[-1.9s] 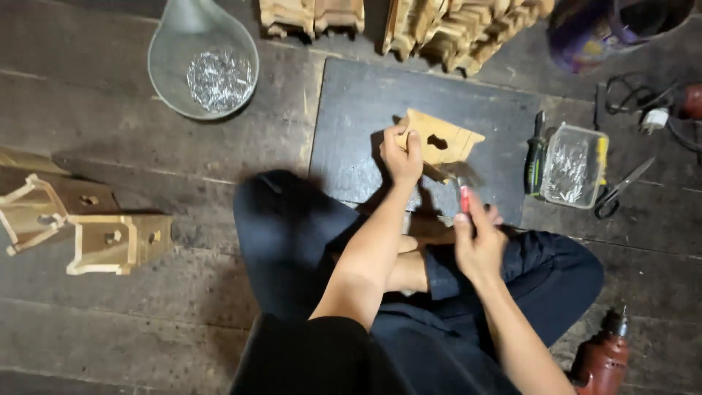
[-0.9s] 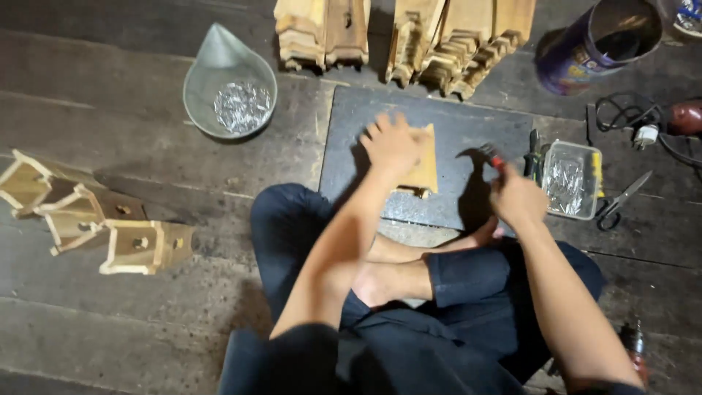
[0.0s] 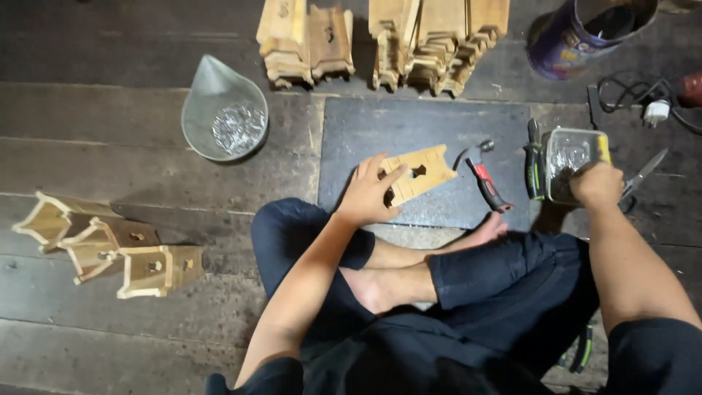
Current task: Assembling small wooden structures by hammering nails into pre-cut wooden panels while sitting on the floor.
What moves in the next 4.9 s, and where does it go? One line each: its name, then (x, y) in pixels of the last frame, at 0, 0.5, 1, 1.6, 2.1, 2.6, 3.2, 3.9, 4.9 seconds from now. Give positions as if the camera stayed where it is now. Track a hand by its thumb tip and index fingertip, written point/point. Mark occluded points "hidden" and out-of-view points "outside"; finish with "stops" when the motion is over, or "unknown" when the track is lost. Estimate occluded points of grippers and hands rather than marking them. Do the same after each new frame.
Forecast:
left hand: (397, 210)/(406, 167) (397, 207)/(403, 170) (400, 210)/(391, 158) (401, 212)/(396, 161) (400, 211)/(395, 161) (400, 212)/(395, 161) (398, 212)/(383, 153) stops
right hand: (580, 178)/(582, 178) (585, 170)/(583, 163) (589, 169)/(590, 172) (435, 169)/(431, 167) (407, 191)/(408, 194) (408, 191)/(412, 193) (395, 207)/(398, 199) (409, 202)/(403, 167) (406, 192)/(409, 196)

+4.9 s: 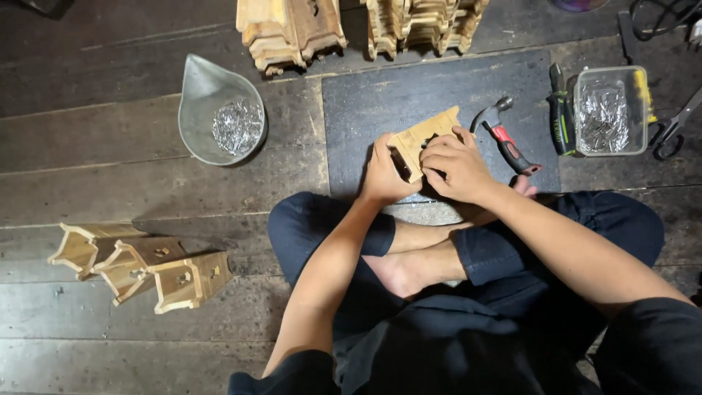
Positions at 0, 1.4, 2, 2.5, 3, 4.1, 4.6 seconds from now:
tapered wooden box with cutout: (423, 142) (423, 140) (428, 138) (427, 140) (427, 137) (426, 137) (439, 149)
claw hammer with red and black handle: (501, 136) (479, 170) (470, 179) (454, 186) (473, 186) (502, 165) (502, 165)
left hand: (420, 177)/(394, 132) (421, 178)/(391, 134) (424, 176)/(394, 137) (422, 178)/(392, 137) (422, 175)/(392, 134) (423, 161)/(379, 134) (423, 167)/(396, 133)
right hand: (422, 167)/(426, 170) (481, 194)/(487, 169) (474, 199)/(475, 179) (456, 201)/(459, 178) (472, 203)/(475, 183) (558, 111)/(574, 96) (591, 142)/(600, 131)

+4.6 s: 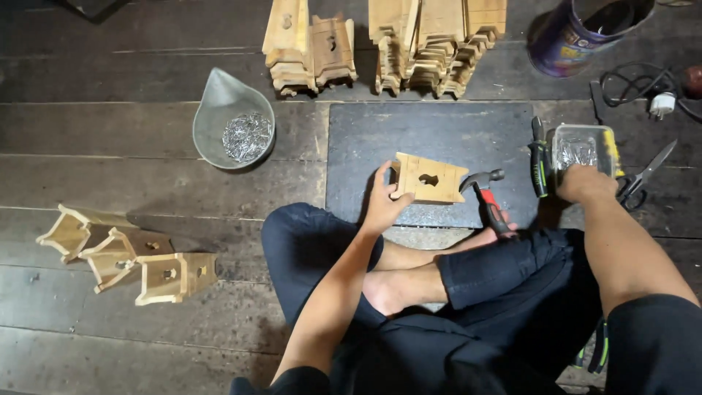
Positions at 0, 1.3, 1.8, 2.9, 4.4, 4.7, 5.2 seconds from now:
claw hammer with red and black handle: (488, 200) (488, 200) (488, 200) (488, 200) (475, 208) stops
left hand: (412, 194)/(391, 161) (414, 204)/(399, 173) (415, 206)/(400, 176) (416, 205)/(400, 177) (426, 199)/(426, 194) (425, 196)/(426, 194) (426, 194)/(422, 199)
right hand: (564, 192)/(572, 183) (441, 190)/(440, 191) (438, 194)/(438, 198) (432, 199)/(433, 198) (473, 224)/(478, 200) stops

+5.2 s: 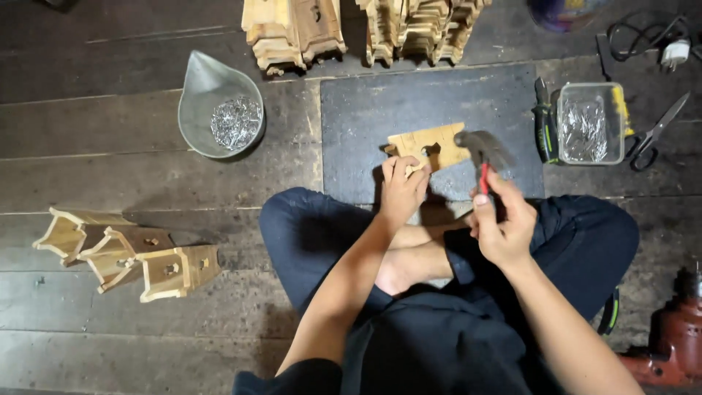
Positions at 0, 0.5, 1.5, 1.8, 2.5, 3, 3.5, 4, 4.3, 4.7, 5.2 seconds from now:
tapered wooden box with cutout: (428, 148) (429, 147) (424, 145) (426, 147) (424, 146) (395, 162) (420, 154) (422, 155) (425, 155) stops
claw hammer with red and black handle: (484, 177) (455, 191) (468, 182) (459, 185) (473, 180) (504, 154) (492, 159) stops
left hand: (427, 170)/(423, 176) (422, 173)/(424, 176) (429, 171)/(422, 177) (427, 169)/(423, 170) (429, 170)/(426, 170) (365, 161)/(359, 149) (408, 190)/(397, 139) (400, 190)/(395, 150) (399, 189)/(400, 155) (404, 190)/(404, 155) (409, 189)/(405, 153)
right hand: (480, 196)/(486, 170) (451, 204)/(456, 186) (474, 193)/(460, 204) (463, 193)/(457, 182) (473, 199)/(470, 182) (499, 170)/(502, 150) (571, 130)/(597, 126) (585, 154)/(598, 144) (590, 143)/(594, 140) (621, 101)/(626, 96) (425, 175)/(422, 175)

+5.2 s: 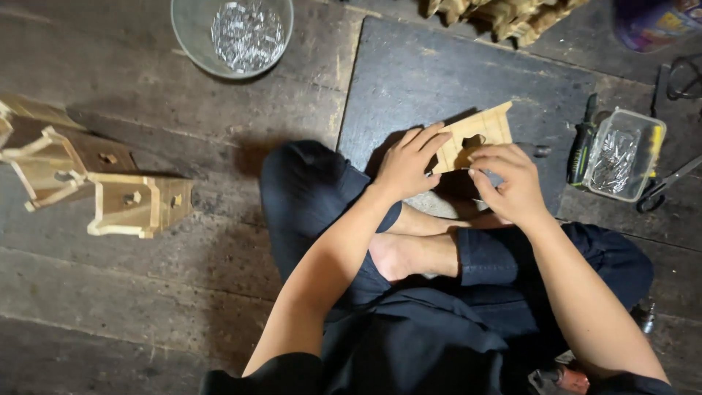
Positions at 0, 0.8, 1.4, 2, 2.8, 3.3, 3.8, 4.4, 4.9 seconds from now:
tapered wooden box with cutout: (474, 139) (473, 137) (473, 133) (469, 129) (469, 118) (470, 117) (470, 116) (468, 117) (474, 117)
small metal nail: (469, 168) hidden hidden (525, 137) (467, 142) (458, 145) (451, 142) hidden hidden
left hand: (438, 176)/(449, 136) (437, 174)/(449, 129) (437, 171)/(448, 125) (442, 154)/(432, 160) (441, 152)/(441, 111) (442, 154)/(444, 116) (436, 153)/(442, 118) (431, 150)/(436, 118) (438, 152)/(436, 112)
right hand: (472, 169)/(469, 169) (457, 170)/(458, 169) (466, 168)/(465, 169) (521, 138)/(532, 136) (466, 141)/(471, 145) (459, 145)/(465, 148) (453, 140)/(458, 146) (455, 132)/(449, 141) (449, 138)/(447, 139)

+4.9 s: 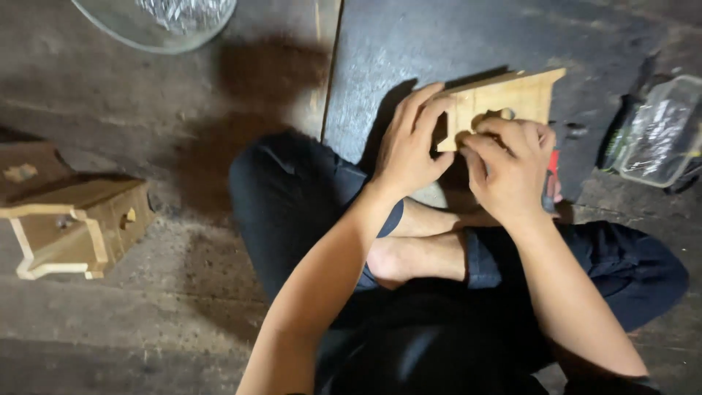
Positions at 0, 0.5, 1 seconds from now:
claw hammer with red and black handle: (553, 167) (550, 155) (561, 193)
left hand: (449, 147)/(452, 102) (464, 147)/(463, 150) (466, 147)/(461, 147)
right hand: (468, 141)/(466, 144) (526, 183)/(558, 157) (540, 229)/(572, 179)

